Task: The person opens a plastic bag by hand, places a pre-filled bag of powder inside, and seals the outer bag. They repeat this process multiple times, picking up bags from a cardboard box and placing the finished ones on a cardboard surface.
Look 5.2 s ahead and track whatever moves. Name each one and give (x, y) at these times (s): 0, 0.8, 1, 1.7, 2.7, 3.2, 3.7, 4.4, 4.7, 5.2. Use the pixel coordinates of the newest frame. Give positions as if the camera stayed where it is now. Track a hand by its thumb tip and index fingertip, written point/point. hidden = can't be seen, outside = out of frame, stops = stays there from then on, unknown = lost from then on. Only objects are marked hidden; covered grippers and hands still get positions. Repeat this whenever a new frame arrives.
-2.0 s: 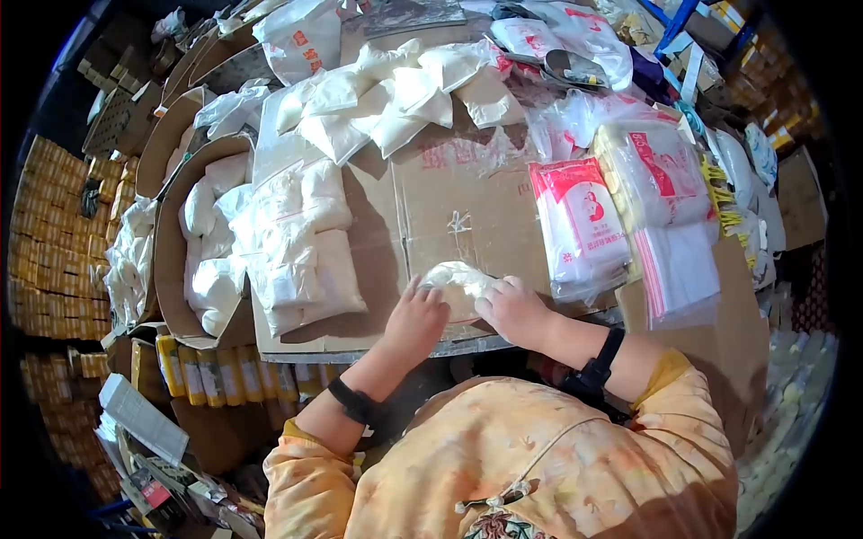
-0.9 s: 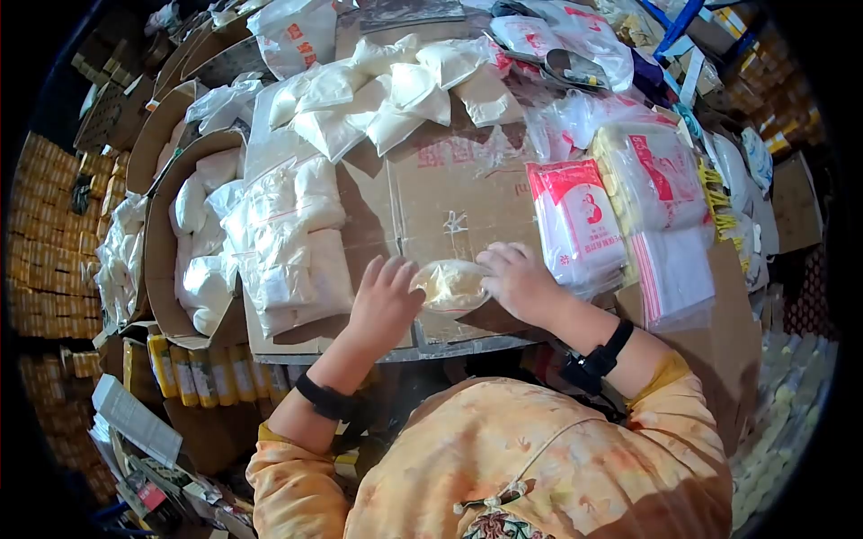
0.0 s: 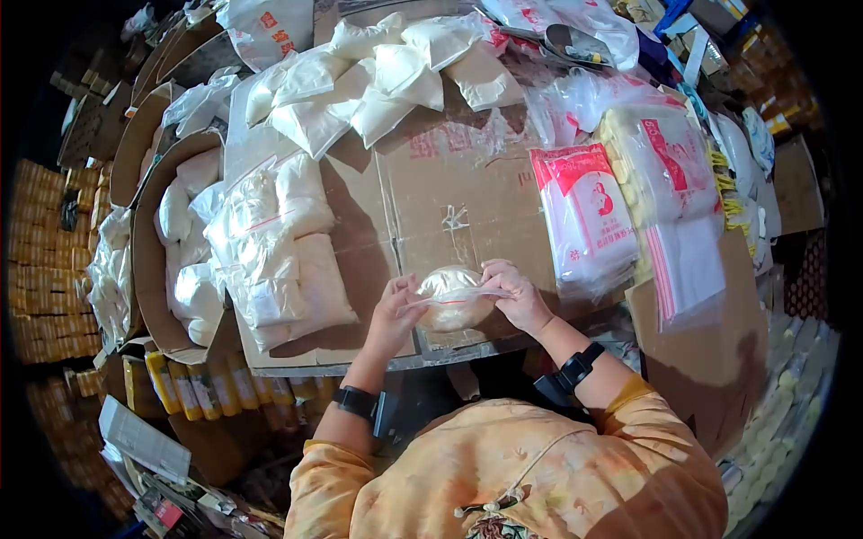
clear zip bag of white powder: (453, 298) (440, 306) (432, 302) (420, 300) (417, 298) (428, 294) (465, 304) (446, 308) (466, 314) (461, 297)
left hand: (425, 309)/(420, 305) (425, 331)/(419, 317) (421, 330)/(413, 319) (410, 316)/(403, 315) (411, 321)/(402, 322) (418, 321)/(410, 322) (413, 315)/(405, 317) (498, 317)/(494, 312) (408, 341)/(407, 332) (395, 340)/(391, 314)
right hand: (489, 294)/(486, 292) (457, 323)/(446, 294) (440, 324)/(437, 314) (422, 318)/(427, 313) (426, 313)/(427, 312) (434, 314)/(433, 309) (533, 277)/(530, 278) (526, 300)/(520, 298) (526, 292)/(523, 293) (512, 290)/(502, 265)

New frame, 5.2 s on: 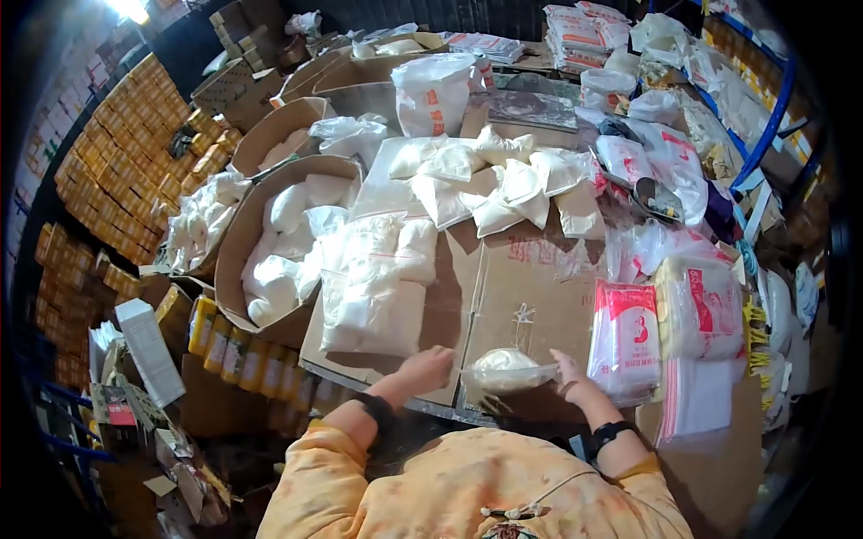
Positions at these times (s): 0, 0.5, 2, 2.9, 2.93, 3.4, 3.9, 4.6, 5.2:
clear zip bag of white powder: (508, 371) (451, 349) (259, 353) (260, 317) (245, 302) (162, 192) hidden hidden hidden
clear zip bag of white powder: (360, 298) (360, 298) (360, 298) (360, 298) (360, 298) hidden hidden (366, 296) (301, 320)
left hand: (449, 378)/(455, 358) (432, 380)/(451, 346) (246, 369)/(265, 355) (242, 322)/(261, 319) (226, 306)/(245, 303) (244, 270)/(247, 267) (290, 302)/(298, 296) (362, 298)/(356, 290) (301, 333)/(320, 330)
right hand: (548, 378)/(548, 356) (445, 383)/(450, 365) (444, 373)/(454, 336) (440, 374)/(468, 343) (438, 373)/(467, 343) (433, 368)/(462, 358) (429, 367)/(457, 344) (412, 309)/(422, 301) (303, 340)/(301, 319)

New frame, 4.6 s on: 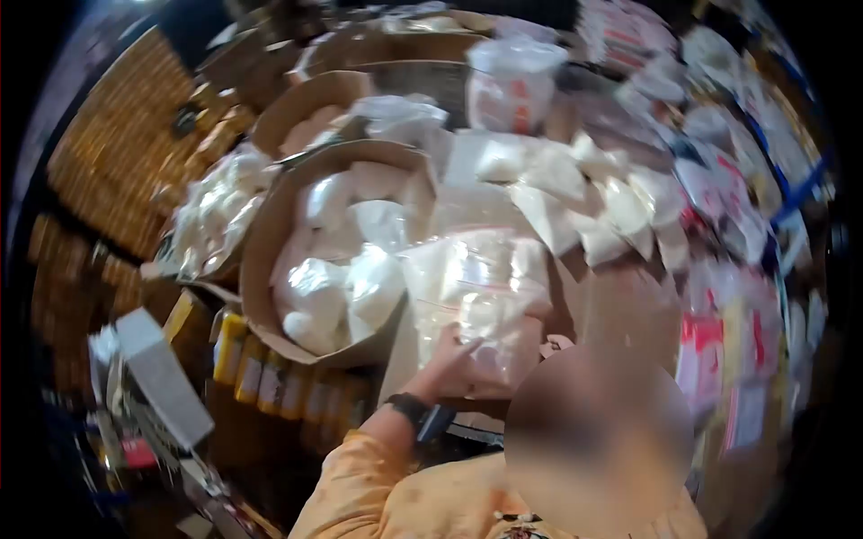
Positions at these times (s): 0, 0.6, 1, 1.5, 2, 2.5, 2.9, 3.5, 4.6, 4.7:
clear zip bag of white powder: (479, 334) (425, 381) (349, 397) (161, 179) hidden hidden hidden hidden hidden hidden
clear zip bag of white powder: (520, 353) (520, 353) (520, 353) (520, 353) (520, 353) (520, 353) (516, 362) (445, 376) hidden hidden
left hand: (480, 340)/(461, 326) (423, 399)/(441, 389) (337, 415)/(356, 404) (284, 291)/(285, 288) (369, 367)/(373, 360) (459, 359)/(451, 346) (511, 381)/(504, 363) (433, 389)/(451, 382) (340, 357)/(336, 355) (343, 368)/(338, 365)
right hand: (538, 352)/(543, 340) (451, 421)/(431, 387) (467, 396)/(459, 380) (495, 383)/(492, 369) (514, 389)/(510, 374) (549, 397)/(552, 380) (532, 378)/(534, 369) (469, 422)/(461, 373) (487, 394)/(483, 369) (486, 393)/(483, 368)

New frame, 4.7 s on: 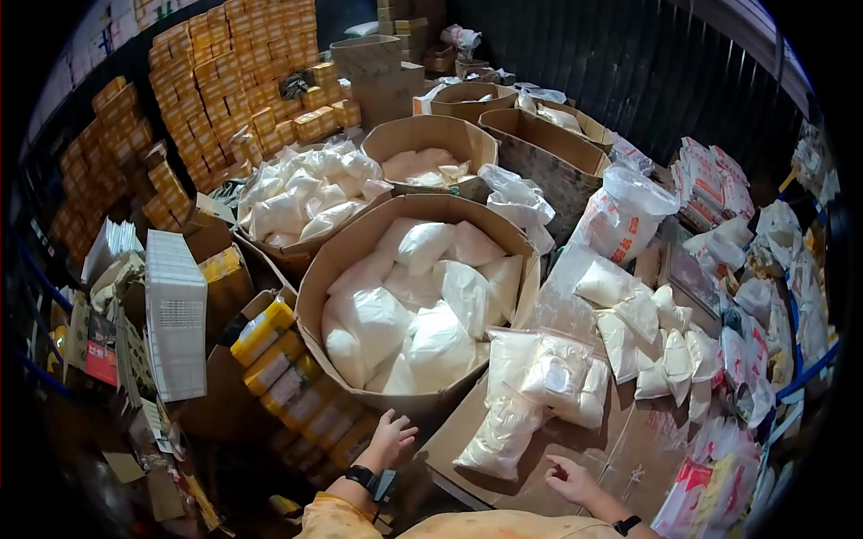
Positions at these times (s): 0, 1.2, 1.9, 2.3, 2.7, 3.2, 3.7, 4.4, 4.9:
clear zip bag of white powder: (502, 437) (526, 451) (487, 472) (446, 464) (279, 166) hidden hidden hidden hidden
clear zip bag of white powder: (557, 369) (557, 369) (557, 369) (557, 369) (557, 369) (557, 369) (557, 369) (564, 383) (524, 487)
left hand: (405, 417)/(392, 410) (521, 454)/(521, 440) (470, 463)/(485, 465) (419, 458)/(443, 455) (284, 231)/(296, 230) (411, 442)/(407, 434) (470, 417)/(465, 404) (555, 406)/(552, 405) (515, 504)/(522, 491)
right hand: (547, 481)/(549, 460) (571, 506)/(580, 488) (500, 505)/(497, 474) (525, 484)/(523, 460) (540, 496)/(541, 477) (544, 489)/(546, 472) (574, 503)/(579, 487) (583, 538)/(590, 527) (536, 502)/(540, 493)

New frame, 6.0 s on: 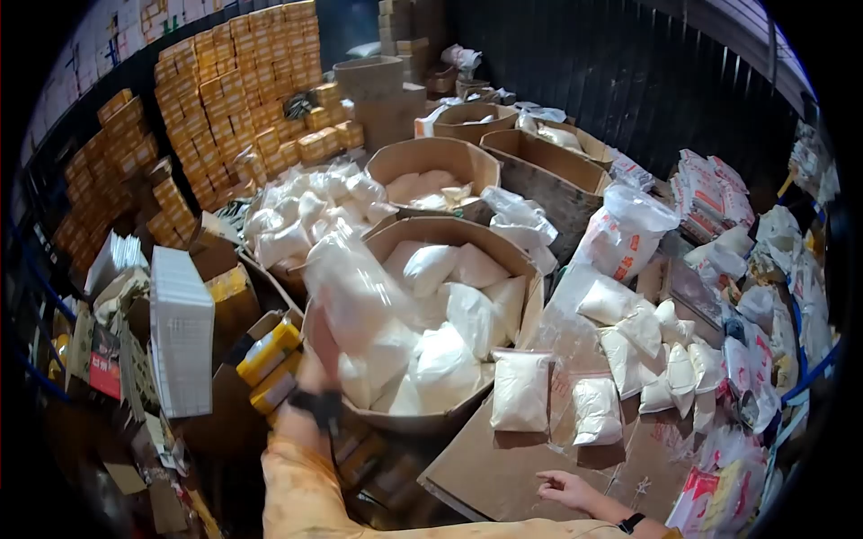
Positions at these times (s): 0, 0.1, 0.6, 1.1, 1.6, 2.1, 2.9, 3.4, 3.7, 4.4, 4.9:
clear zip bag of white powder: (351, 287) (313, 197) hidden hidden hidden hidden hidden hidden hidden hidden hidden
clear zip bag of white powder: (520, 391) (520, 391) (520, 391) (520, 391) (525, 396) (510, 491) (340, 271) hidden hidden hidden hidden
clear zip bag of white powder: (596, 408) (596, 408) (596, 408) (596, 408) (596, 408) (596, 408) (596, 408) (596, 408) (596, 408) (596, 408) (578, 454)
left hand: (322, 306)/(337, 299) (304, 249)/(319, 248) (418, 456)/(417, 454) (490, 422)/(479, 409) (523, 431)/(522, 426) (508, 513)/(511, 507) (314, 299)/(330, 289) (427, 420)/(424, 413) (412, 451)/(407, 444) (571, 442)/(561, 445) (570, 485)/(568, 489)
right hand: (541, 493)/(537, 477) (546, 493)/(543, 479) (552, 499)/(551, 485) (580, 512)/(581, 499) (581, 536)/(585, 523) (523, 506)/(517, 500) (554, 478)/(553, 448) (550, 492)/(553, 470) (543, 490)/(543, 469) (600, 536)/(602, 524) (611, 534)/(611, 526)

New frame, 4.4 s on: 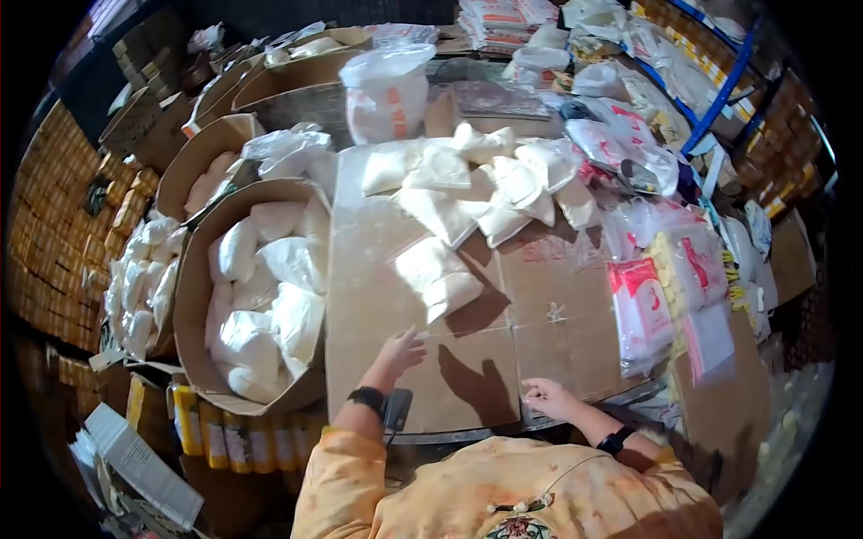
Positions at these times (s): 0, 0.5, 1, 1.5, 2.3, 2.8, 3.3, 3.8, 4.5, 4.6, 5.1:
clear zip bag of white powder: (438, 276) (445, 330) (433, 409) (343, 415) (95, 301) hidden hidden hidden hidden hidden hidden
left hand: (414, 329)/(416, 333) (453, 366)/(457, 369) (441, 442)/(434, 447) (313, 432)/(343, 418) (108, 338)/(119, 322) (304, 426)/(312, 424) (310, 416)/(318, 426) unknown
right hand: (526, 401)/(523, 385) (548, 386)/(545, 375) (456, 409)/(442, 402) (380, 437)/(357, 410) (444, 403)/(438, 387) (447, 394)/(443, 380) (468, 389)/(473, 391) (607, 372)/(603, 368) (627, 359)/(622, 355) (629, 359)/(624, 355) (640, 370)/(638, 365)

